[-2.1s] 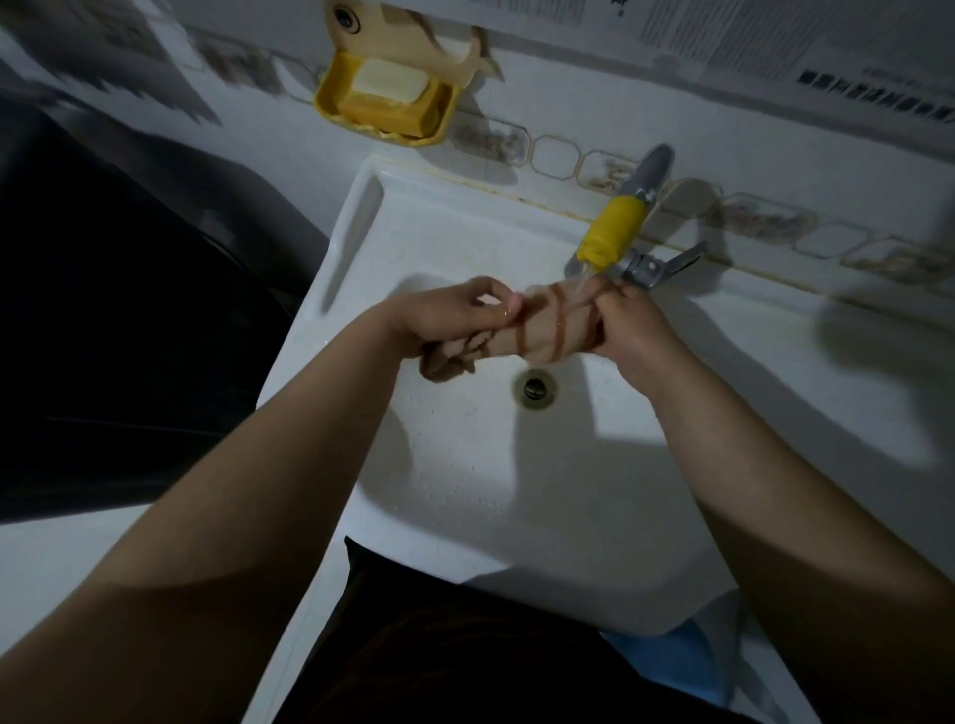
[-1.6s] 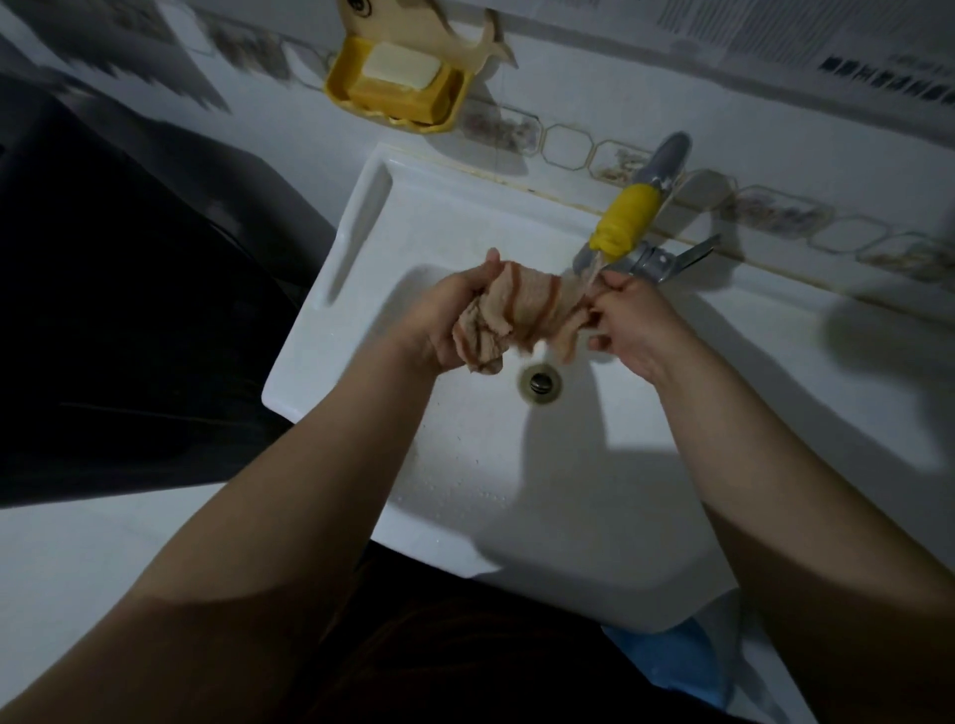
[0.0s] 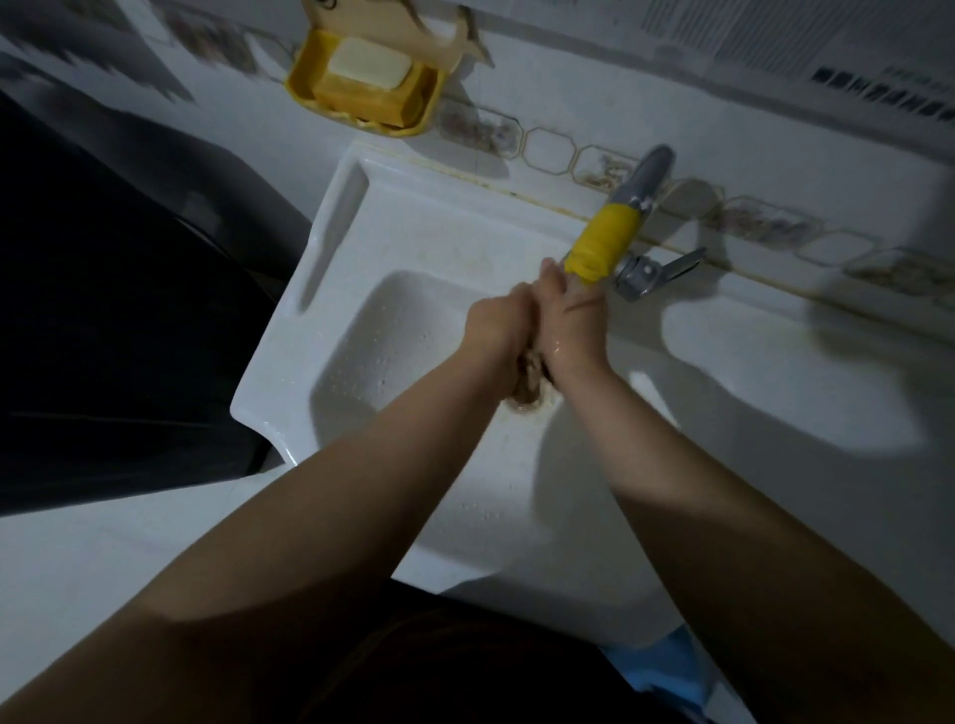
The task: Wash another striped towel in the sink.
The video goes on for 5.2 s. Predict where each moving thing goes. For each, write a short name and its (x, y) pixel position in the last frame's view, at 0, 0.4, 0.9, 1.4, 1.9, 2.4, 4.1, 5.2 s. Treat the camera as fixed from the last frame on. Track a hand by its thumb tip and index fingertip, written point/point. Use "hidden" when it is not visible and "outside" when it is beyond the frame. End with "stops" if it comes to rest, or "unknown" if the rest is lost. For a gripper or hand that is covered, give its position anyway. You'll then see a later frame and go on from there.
beige towel with orange stripes: (527, 376) (533, 328) (557, 384) (537, 336) (504, 405) (508, 371) (524, 388) (563, 383)
left hand: (528, 289)/(547, 309) (499, 300)/(523, 329) (550, 296)/(551, 345) (498, 298)/(519, 336) (499, 346)/(525, 361) (514, 362)/(512, 380) (534, 314)/(523, 314) (542, 302)/(566, 342)
right hand: (542, 267)/(530, 294) (562, 271)/(554, 281) (552, 266)/(559, 300) (578, 264)/(566, 283) (489, 412)/(497, 441) (548, 324)/(534, 325) (538, 281)/(536, 277) (567, 263)/(560, 301)

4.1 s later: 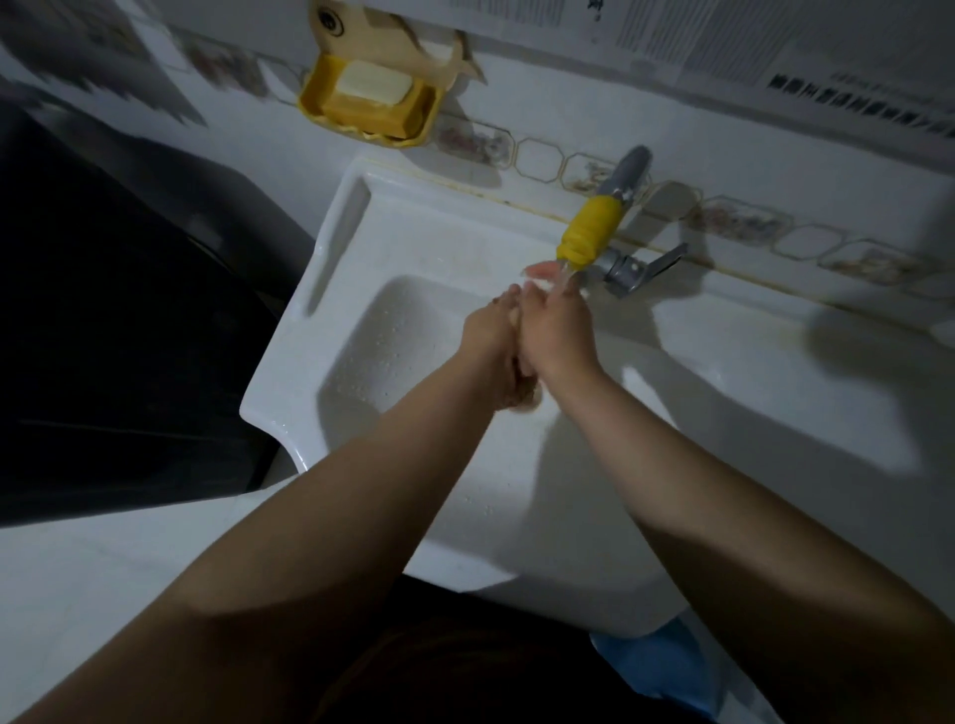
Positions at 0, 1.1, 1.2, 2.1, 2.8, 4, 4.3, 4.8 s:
beige towel with orange stripes: (522, 379) (559, 371) (541, 401) (524, 350) (552, 312) (528, 334) (460, 387) (453, 384)
left hand: (530, 309)/(520, 311) (537, 297)/(561, 332) (530, 300)/(549, 323) (537, 319)/(562, 299) (561, 284)/(574, 286) (458, 388)/(450, 412) (394, 316)/(501, 364) (485, 450)/(494, 433)
right hand: (532, 276)/(531, 273) (559, 259)/(554, 294) (543, 260)/(532, 293) (607, 273)/(636, 258) (601, 280)/(678, 235) (553, 307)/(537, 309) (431, 445)/(435, 358) (519, 402)/(464, 310)

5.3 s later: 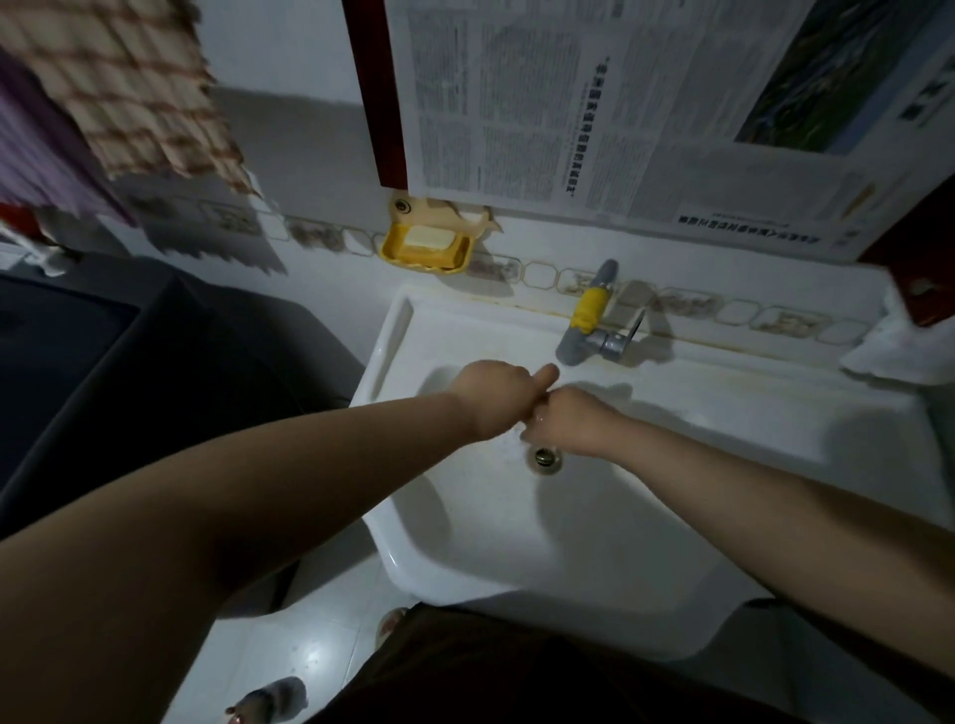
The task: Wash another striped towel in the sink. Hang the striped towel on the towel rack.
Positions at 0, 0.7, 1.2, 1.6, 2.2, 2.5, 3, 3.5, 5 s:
beige towel with orange stripes: (534, 413) (537, 392) (548, 396) (563, 376) (579, 384) (561, 344) (575, 380) (565, 402) (480, 358)
left hand: (527, 394)/(542, 369) (548, 434)/(528, 434) (553, 443)/(550, 405) (567, 358)/(581, 326) (582, 380)/(556, 352) (539, 340)/(539, 372) (581, 345)/(607, 399) (551, 397)/(549, 372) (464, 375)/(471, 343)
right hand: (521, 429)/(539, 432) (559, 440)/(544, 360) (582, 388)/(571, 373) (553, 397)/(573, 398) (565, 373)/(577, 385) (553, 424)/(580, 331) (580, 339)/(576, 335) (569, 402)/(588, 416) (498, 339)/(486, 321)

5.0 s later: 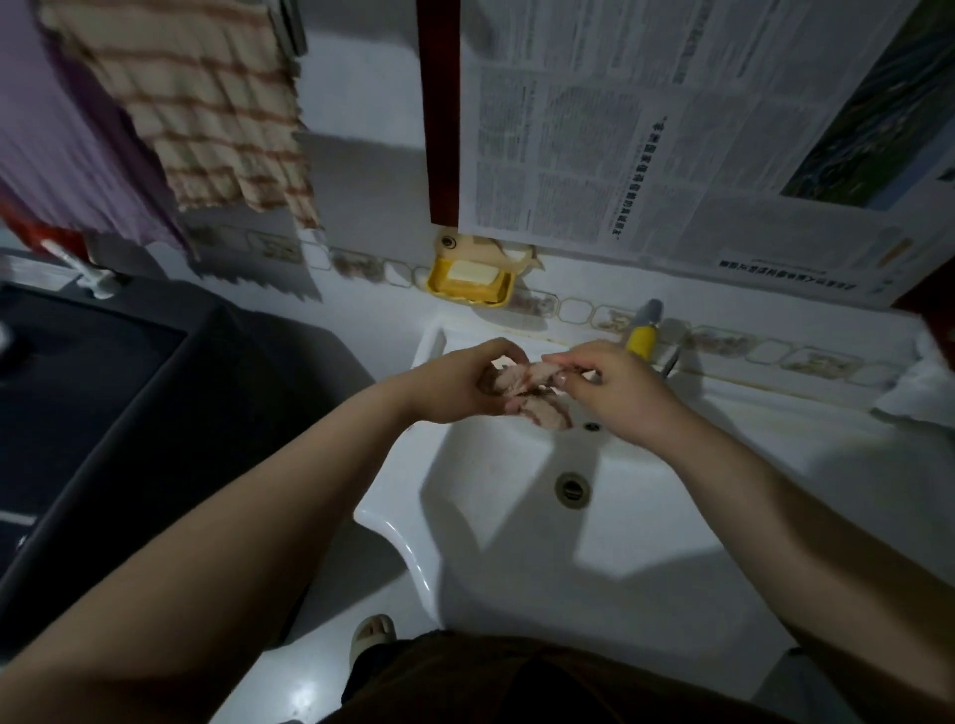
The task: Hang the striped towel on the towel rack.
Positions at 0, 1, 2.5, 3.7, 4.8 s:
beige towel with orange stripes: (534, 391) (288, 270) outside outside outside
left hand: (519, 407)/(523, 376) (264, 204)/(285, 219) outside outside outside
right hand: (553, 373)/(539, 355) (306, 211)/(290, 215) outside outside outside

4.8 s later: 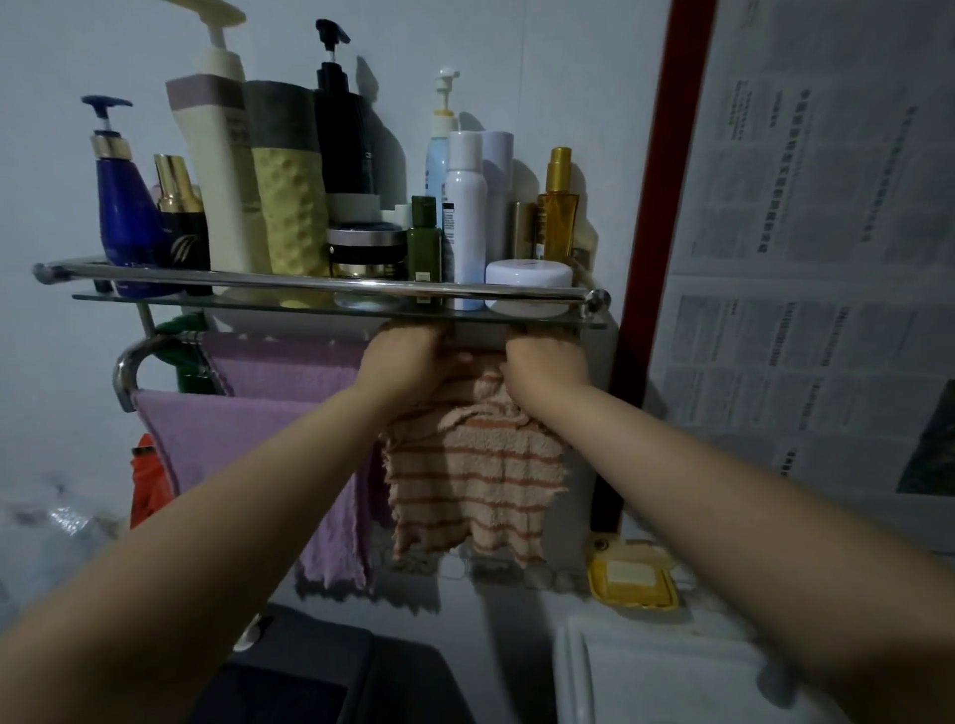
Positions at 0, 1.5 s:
beige towel with orange stripes: (475, 373) (496, 381)
left hand: (468, 351)/(452, 338) (466, 379)/(456, 351)
right hand: (504, 348)/(511, 346) (481, 405)/(488, 375)

